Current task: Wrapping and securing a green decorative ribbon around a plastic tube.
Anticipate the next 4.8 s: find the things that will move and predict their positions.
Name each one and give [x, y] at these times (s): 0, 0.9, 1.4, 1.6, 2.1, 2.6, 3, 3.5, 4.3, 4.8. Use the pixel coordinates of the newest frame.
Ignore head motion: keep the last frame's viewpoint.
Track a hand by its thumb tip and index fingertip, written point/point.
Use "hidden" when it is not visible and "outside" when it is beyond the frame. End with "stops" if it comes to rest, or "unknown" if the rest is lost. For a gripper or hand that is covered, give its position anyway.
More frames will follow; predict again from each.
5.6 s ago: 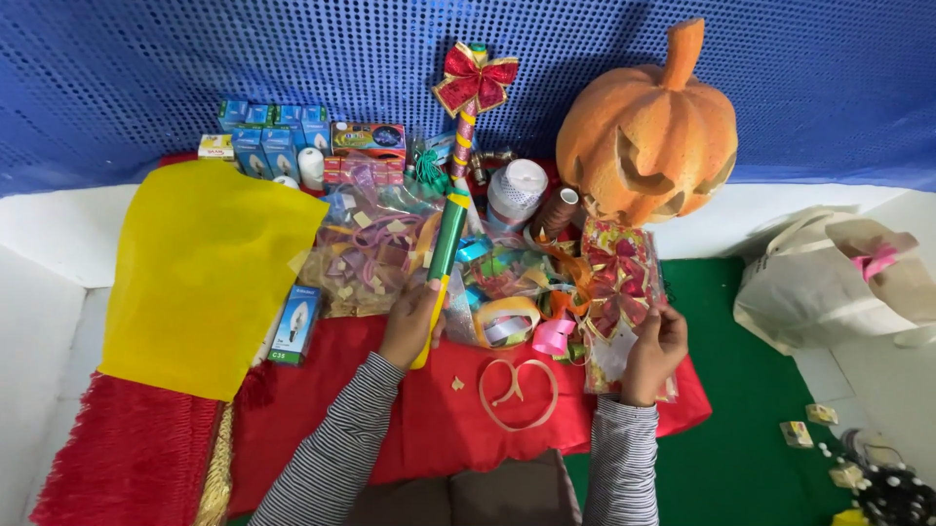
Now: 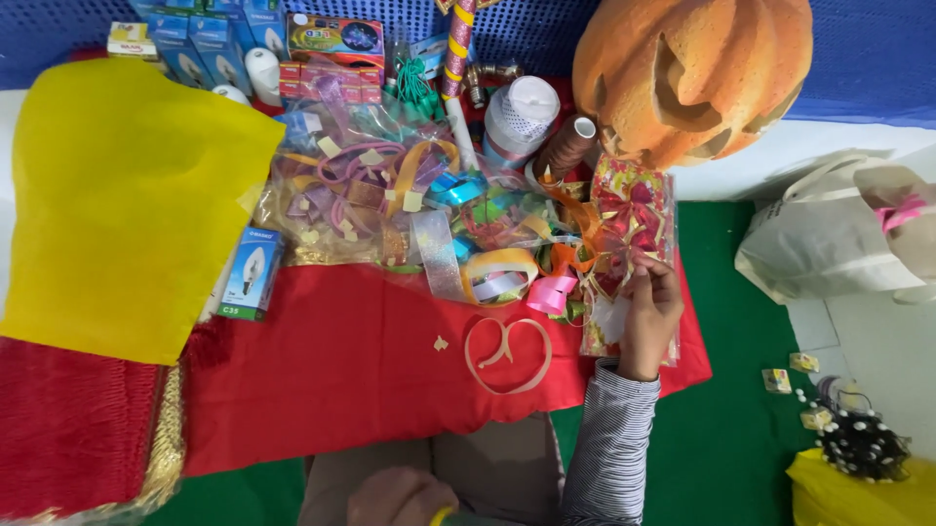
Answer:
green and yellow plastic tube: [442, 517] [456, 433] [354, 366] [337, 361] [337, 364] [331, 367] [329, 364] [338, 363] [317, 366] [315, 367]
left hand: [455, 502]/[447, 500] [450, 468]/[450, 444] [338, 370]/[382, 388] [317, 361]/[360, 384] [316, 362]/[355, 384] [311, 365]/[353, 385] [307, 364]/[354, 383] [320, 366]/[365, 384] [291, 363]/[336, 371] [288, 364]/[335, 372]
right hand: [641, 269]/[638, 258] [642, 269]/[638, 259] [632, 270]/[628, 263] [631, 271]/[628, 263] [642, 279]/[643, 265] [449, 253]/[443, 229] [347, 165]/[319, 143] [310, 137]/[312, 130] [329, 213]/[314, 223] [346, 228]/[327, 238]

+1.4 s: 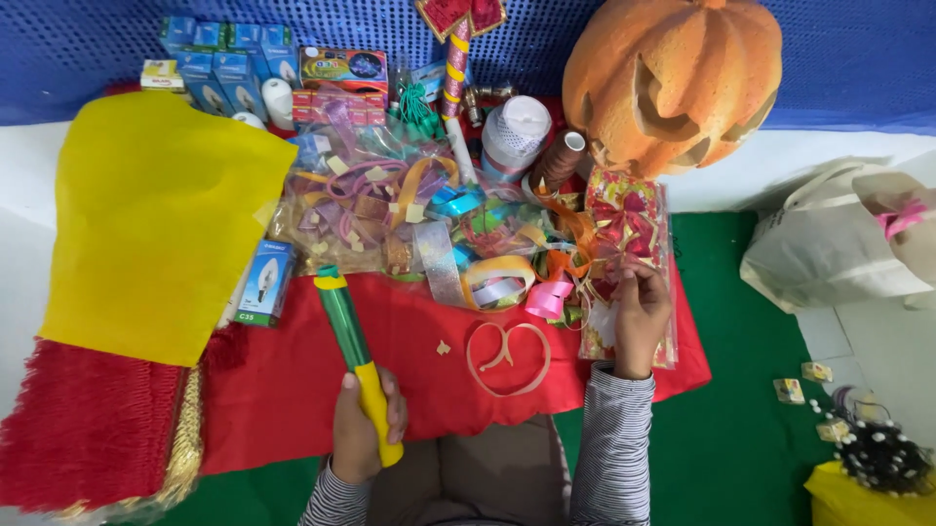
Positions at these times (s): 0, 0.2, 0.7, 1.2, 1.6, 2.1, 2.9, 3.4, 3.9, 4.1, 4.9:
green and yellow plastic tube: [361, 367] [346, 361] [345, 364] [340, 367] [338, 364] [346, 363] [327, 366] [325, 367] [326, 367] [340, 363] [377, 358]
small piece of tape: hidden hidden hidden hidden hidden hidden hidden hidden hidden [325, 281] [416, 332]
left hand: [347, 370]/[388, 388] [327, 361]/[367, 383] [325, 362]/[363, 383] [321, 365]/[361, 384] [318, 363]/[361, 382] [330, 366]/[372, 383] [303, 363]/[345, 371] [300, 364]/[344, 371] [300, 366]/[346, 372] [317, 365]/[364, 364] [371, 364]/[386, 357]
right hand: [627, 274]/[624, 267] [627, 275]/[623, 266] [636, 281]/[636, 268] [448, 254]/[441, 231] [355, 176]/[330, 157] [322, 153]/[324, 146] [338, 222]/[324, 231] [354, 235]/[337, 245] [331, 249]/[319, 246] [332, 282]/[320, 278] [418, 334]/[412, 320]

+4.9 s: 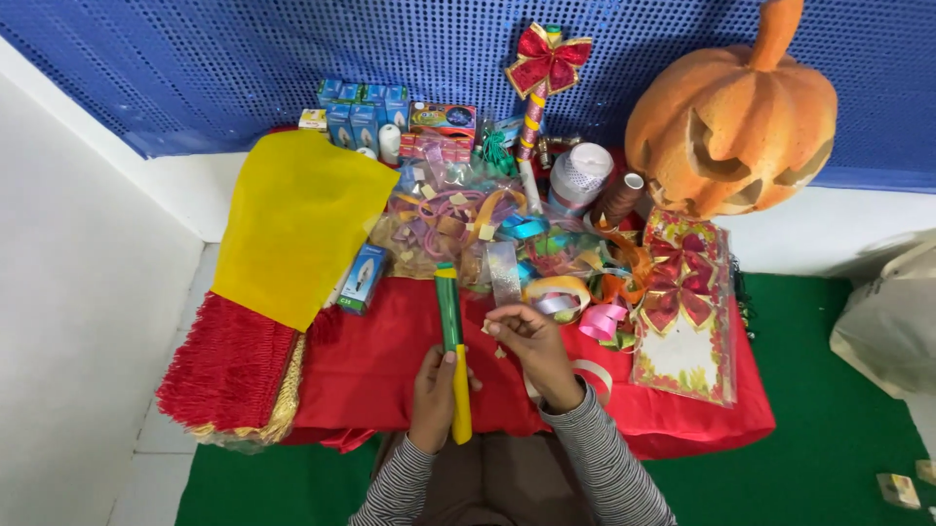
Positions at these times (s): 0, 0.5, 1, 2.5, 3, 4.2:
small piece of tape: [491, 327] [473, 349] [471, 350] hidden hidden [475, 340]
right hand: [493, 329]/[489, 317] [481, 348]/[476, 328] [475, 351]/[473, 335] [483, 334]/[479, 325] [480, 339]/[471, 329] [487, 333]/[481, 331]

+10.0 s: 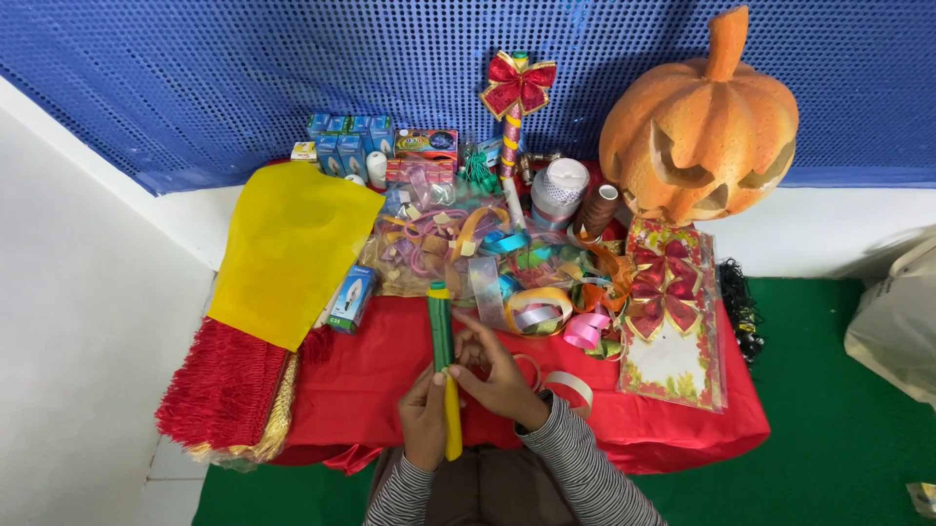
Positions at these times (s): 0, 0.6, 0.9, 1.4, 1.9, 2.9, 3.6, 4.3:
green and yellow plastic tube: [445, 370] [446, 368] [447, 368] [452, 370] [451, 369] [448, 370] [464, 370] [457, 370]
left hand: [440, 376]/[451, 361] [440, 375]/[451, 358] [441, 376]/[454, 362] [447, 378]/[461, 367] [448, 378]/[457, 360] [439, 374]/[456, 373] [462, 380]/[463, 355] [451, 376]/[460, 354]
right hand: [452, 371]/[455, 314] [458, 368]/[456, 314] [460, 366]/[474, 306] [459, 370]/[492, 308] [455, 368]/[492, 305] [458, 366]/[493, 298] [475, 357]/[497, 288] [459, 366]/[500, 287]

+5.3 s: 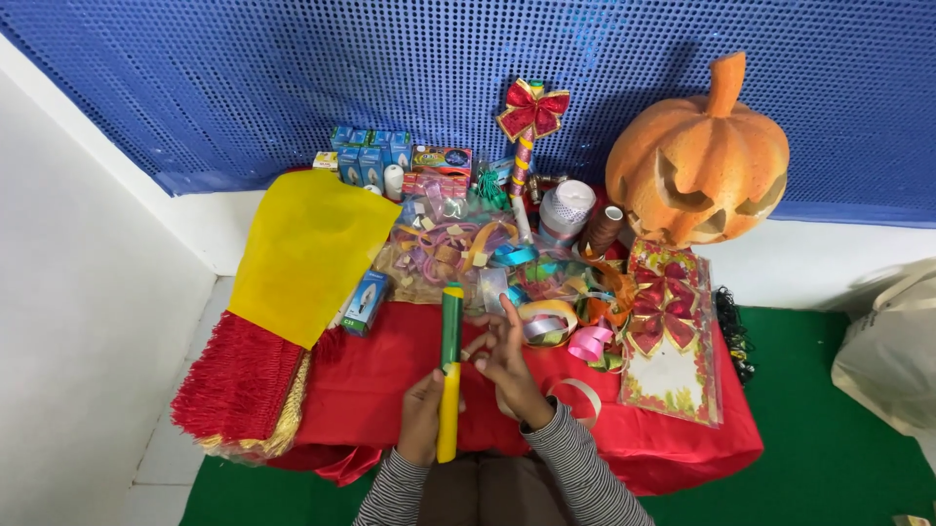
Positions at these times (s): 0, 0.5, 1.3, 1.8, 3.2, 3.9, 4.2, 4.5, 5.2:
left hand: [435, 373]/[457, 381] [421, 368]/[449, 371] [432, 373]/[453, 382] [432, 374]/[453, 380] [427, 372]/[452, 375] [424, 370]/[452, 363] [425, 370]/[453, 362] [418, 367]/[450, 360] [429, 375]/[449, 368]
right hand: [477, 365]/[501, 296] [469, 364]/[489, 302] [467, 360]/[488, 301] [466, 363]/[487, 302] [461, 361]/[458, 362] [496, 338]/[494, 335] [536, 320]/[533, 315] [581, 314]/[579, 304] [472, 240]/[462, 213]

